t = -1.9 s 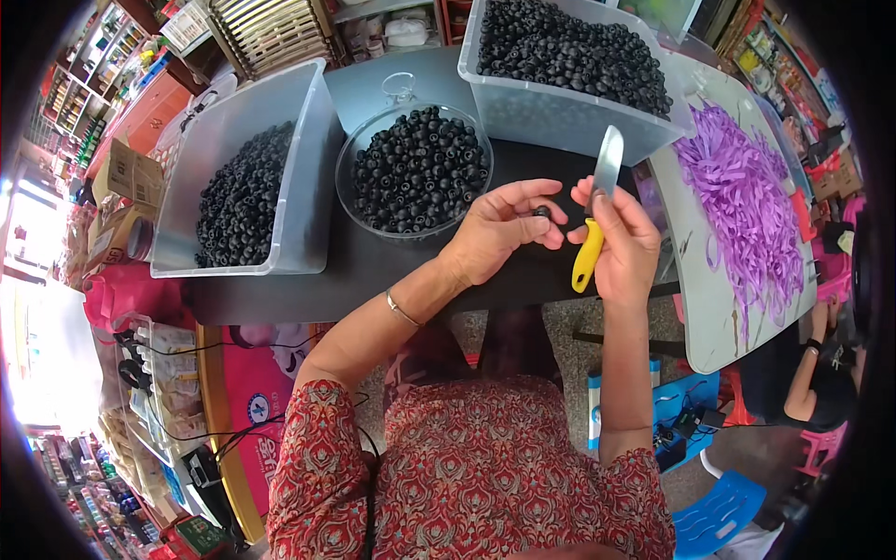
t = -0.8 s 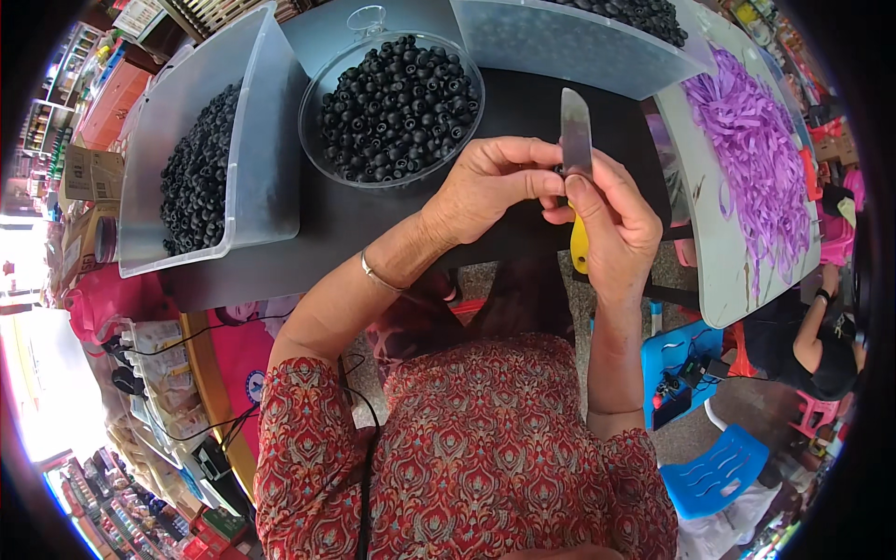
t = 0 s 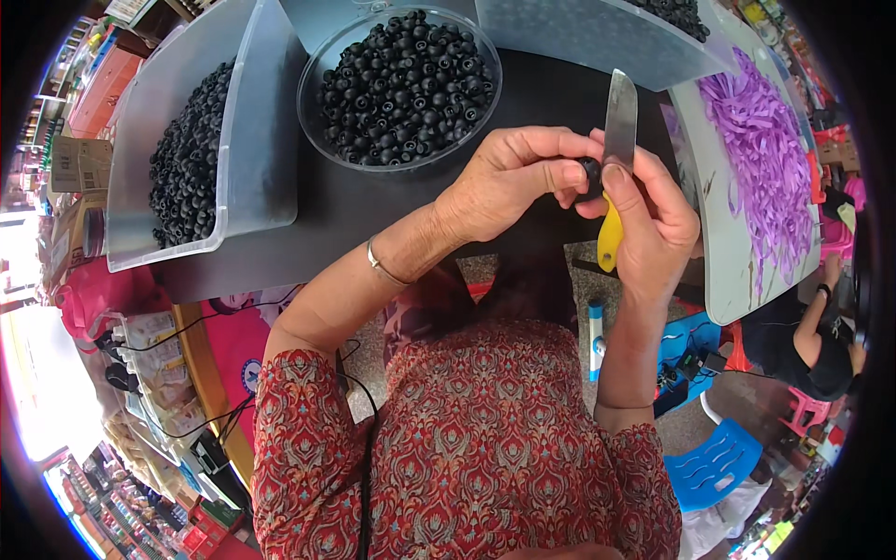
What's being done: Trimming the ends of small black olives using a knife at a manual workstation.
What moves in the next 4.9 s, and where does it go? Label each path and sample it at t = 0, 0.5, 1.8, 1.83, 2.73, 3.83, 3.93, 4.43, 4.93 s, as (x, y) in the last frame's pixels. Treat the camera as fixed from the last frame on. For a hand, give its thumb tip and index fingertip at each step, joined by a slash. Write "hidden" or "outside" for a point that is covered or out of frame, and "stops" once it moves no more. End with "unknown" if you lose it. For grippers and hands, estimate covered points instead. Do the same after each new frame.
yellow-handled knife: (616, 167) (608, 160) (622, 168) (625, 167) (608, 165) (600, 162) (600, 161) (607, 224) (590, 244)
small black olive: hidden hidden hidden hidden hidden hidden hidden (555, 213) (541, 242)
left hand: (578, 173)/(602, 156) (572, 172)/(594, 153) (563, 163)/(594, 147) (565, 163)/(595, 147) (245, 104)/(232, 82) (416, 62)/(415, 53) (432, 61)/(435, 47) (540, 216)/(557, 189) (541, 255)/(552, 224)
right hand: (612, 173)/(612, 140) (605, 167)/(601, 137) (622, 161)/(614, 129) (625, 163)/(618, 129) (620, 138)/(605, 117) (611, 137)/(596, 119) (611, 139)/(597, 119) (601, 228)/(599, 190) (583, 253)/(577, 221)

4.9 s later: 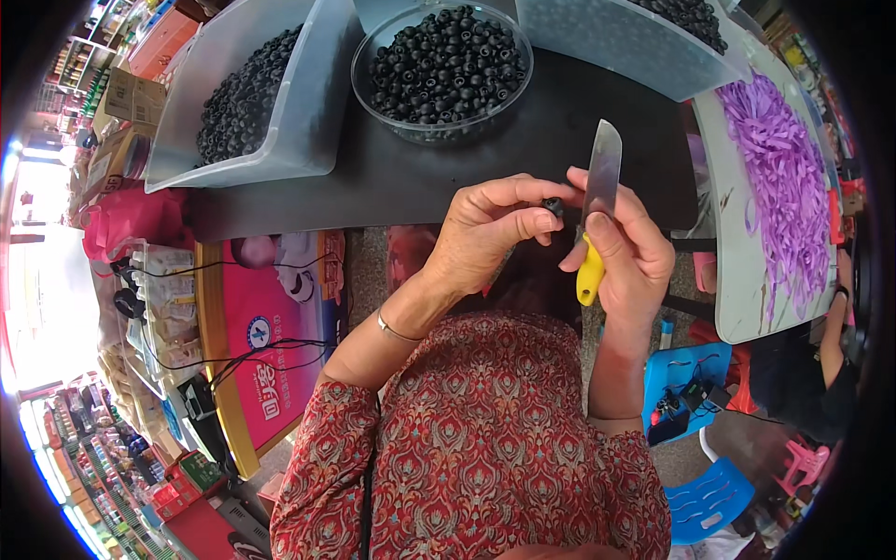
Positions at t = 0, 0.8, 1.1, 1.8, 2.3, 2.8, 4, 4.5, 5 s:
yellow-handled knife: (598, 210) (567, 229) (572, 217) (563, 215) (539, 235) (552, 233) (553, 207) (588, 204) (595, 212)
small black olive: (553, 207) (544, 223) (543, 229) (526, 224) (520, 228) (529, 232) (513, 225) (493, 220) hidden
left hand: (552, 219)/(564, 192) (545, 238)/(558, 209) (537, 241)/(552, 212) (517, 238)/(535, 209) (519, 242)/(530, 210) (528, 245)/(537, 216) (506, 238)/(527, 209) (480, 236)/(495, 200) (270, 74)/(254, 56)
right hand: (591, 219)/(586, 187) (566, 233)/(559, 206) (566, 226)/(558, 203) (559, 220)/(548, 196) (541, 238)/(534, 211) (553, 234)/(546, 210) (546, 217)/(536, 201) (590, 201)/(580, 174) (602, 207)/(595, 184)

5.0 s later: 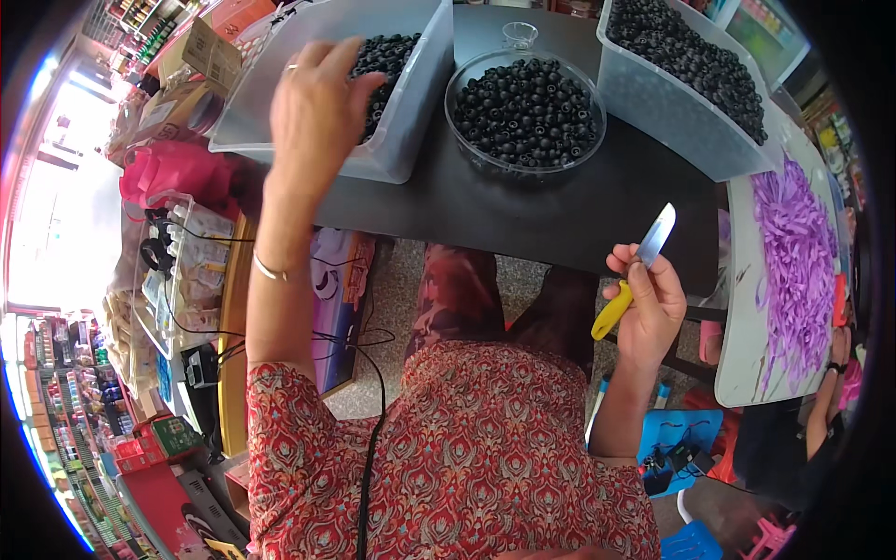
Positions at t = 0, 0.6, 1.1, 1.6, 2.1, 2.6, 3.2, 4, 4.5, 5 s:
yellow-handled knife: (636, 269) (644, 296) (646, 297) (616, 295) (606, 298) (601, 304) (609, 301) (602, 314) (590, 316) (594, 304)
small black olive: hidden hidden (609, 238) (599, 279) (575, 283) (581, 297) (576, 296) (559, 309) (561, 308) (568, 312)
left hand: (386, 73)/(374, 51) (547, 150)/(539, 138) (601, 243)/(615, 226) (596, 290)/(607, 265) (571, 292)/(583, 263) (570, 306)/(587, 283) (571, 310)/(586, 282) (550, 320)/(574, 293) (558, 323)/(569, 295) (565, 325)/(577, 301)
right hand: (642, 266)/(640, 245) (645, 292)/(642, 273) (644, 296)/(646, 276) (610, 301)/(612, 282) (598, 300)/(601, 282) (595, 308)/(598, 287) (602, 307)/(605, 284) (598, 322)/(595, 301) (586, 323)/(585, 300) (591, 311)/(590, 291)

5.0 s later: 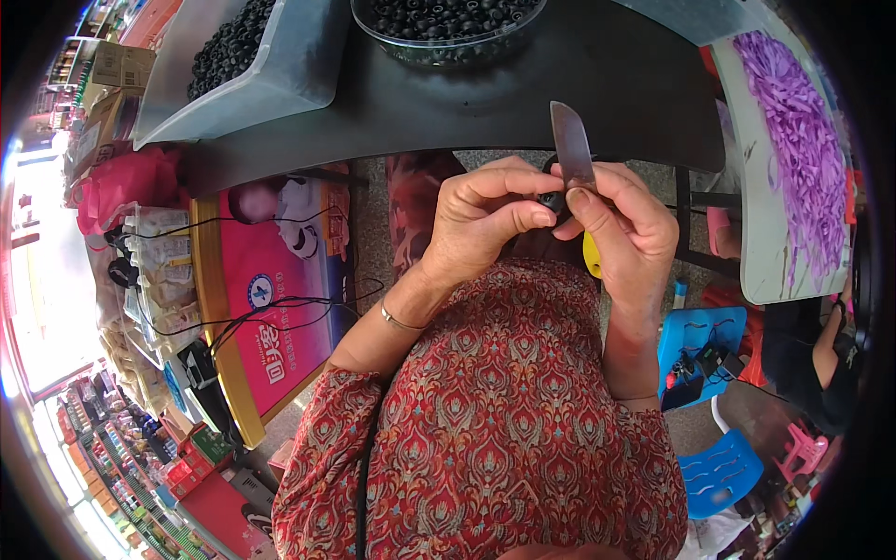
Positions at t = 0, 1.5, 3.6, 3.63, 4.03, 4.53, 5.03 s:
yellow-handled knife: (580, 186) (572, 185) (578, 230) (581, 228) (625, 160) (606, 163) (610, 174)
small black olive: (550, 202) (537, 181) hidden hidden hidden hidden hidden
small black olive: hidden hidden hidden hidden (568, 134) (570, 168) (570, 183)
left hand: (551, 219)/(558, 186) (516, 170)/(553, 171) (484, 17)/(487, 3) (484, 17)/(488, 3) (552, 140)/(571, 115) (569, 187)/(583, 141) (565, 205)/(582, 168)
right hand: (578, 195)/(571, 170) (573, 193)/(566, 165) (581, 231)/(560, 221) (582, 230)/(561, 220) (618, 170)/(609, 129) (595, 179)/(590, 139) (604, 189)/(591, 155)

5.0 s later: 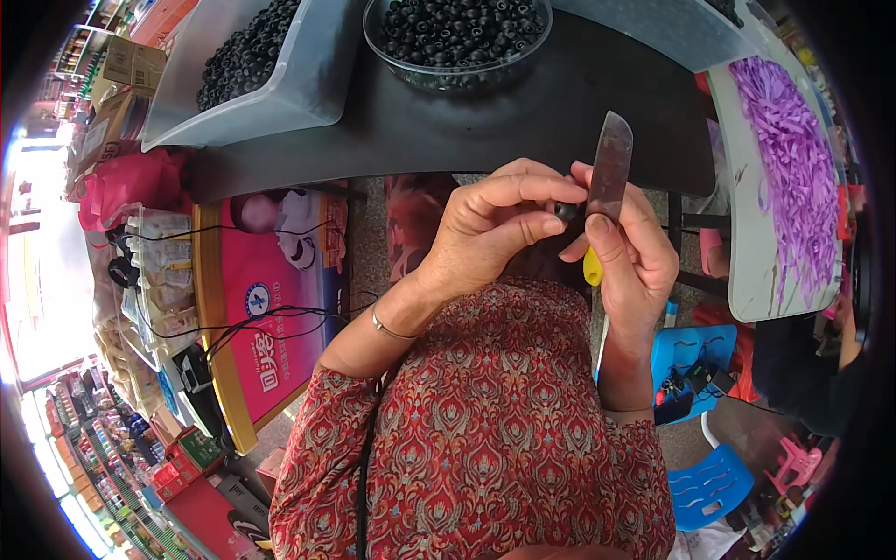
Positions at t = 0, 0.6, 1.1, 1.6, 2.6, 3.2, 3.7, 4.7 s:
yellow-handled knife: (603, 203) (580, 208) (568, 207) (569, 201) (588, 189) (600, 192) (601, 198) (608, 202)
small black olive: (566, 210) (556, 209) (547, 206) (547, 208) (536, 197) (413, 95) hidden hidden
left hand: (560, 231)/(578, 196) (555, 224)/(569, 191) (546, 218)/(559, 189) (547, 224)/(558, 193) (531, 208)/(553, 176) (410, 110)/(405, 67) (363, 6)/outside (524, 77)/(537, 63)
right hand: (598, 217)/(587, 184) (580, 221)/(573, 185) (569, 220)/(560, 186) (567, 215)/(561, 182) (579, 201)/(572, 169) (594, 199)/(588, 168) (596, 202)/(587, 176) (600, 207)/(596, 179)

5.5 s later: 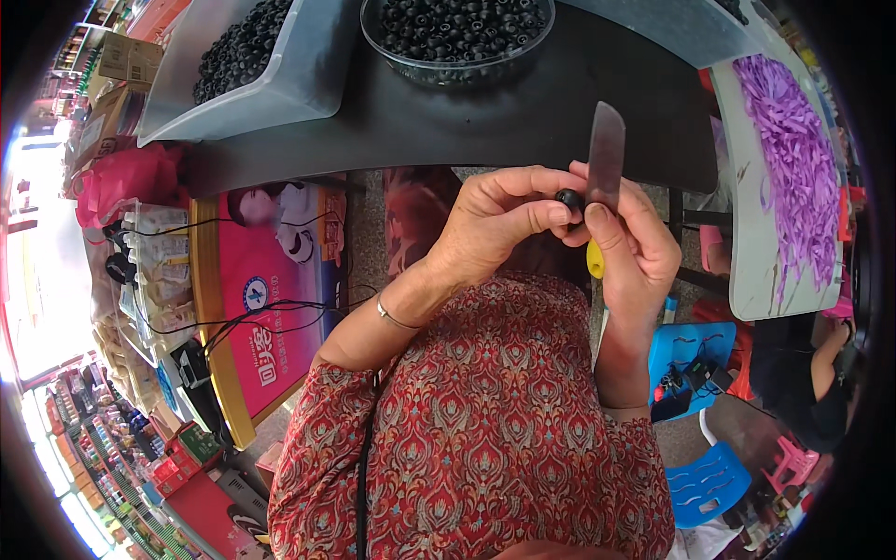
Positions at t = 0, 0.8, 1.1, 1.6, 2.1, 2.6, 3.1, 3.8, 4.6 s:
yellow-handled knife: (602, 193) (569, 206) (591, 202) (594, 201) (591, 205) (587, 204) (562, 208) (547, 170) (522, 195)
small black olive: (568, 202) (556, 216) (558, 225) (557, 226) (547, 214) (548, 215) (541, 210) (534, 195) hidden
left hand: (563, 212)/(583, 183) (552, 235)/(570, 206) (552, 240)/(573, 210) (548, 240)/(575, 211) (532, 225)/(559, 195) (537, 229)/(556, 194) (540, 221)/(555, 193) (533, 209)/(546, 178) (522, 214)/(528, 225)
right hand: (596, 211)/(591, 178) (573, 224)/(567, 191) (587, 221)/(579, 192) (586, 222)/(578, 195) (582, 224)/(575, 199) (580, 223)/(572, 200) (565, 221)/(558, 190) (554, 200)/(545, 170) (535, 221)/(530, 189)

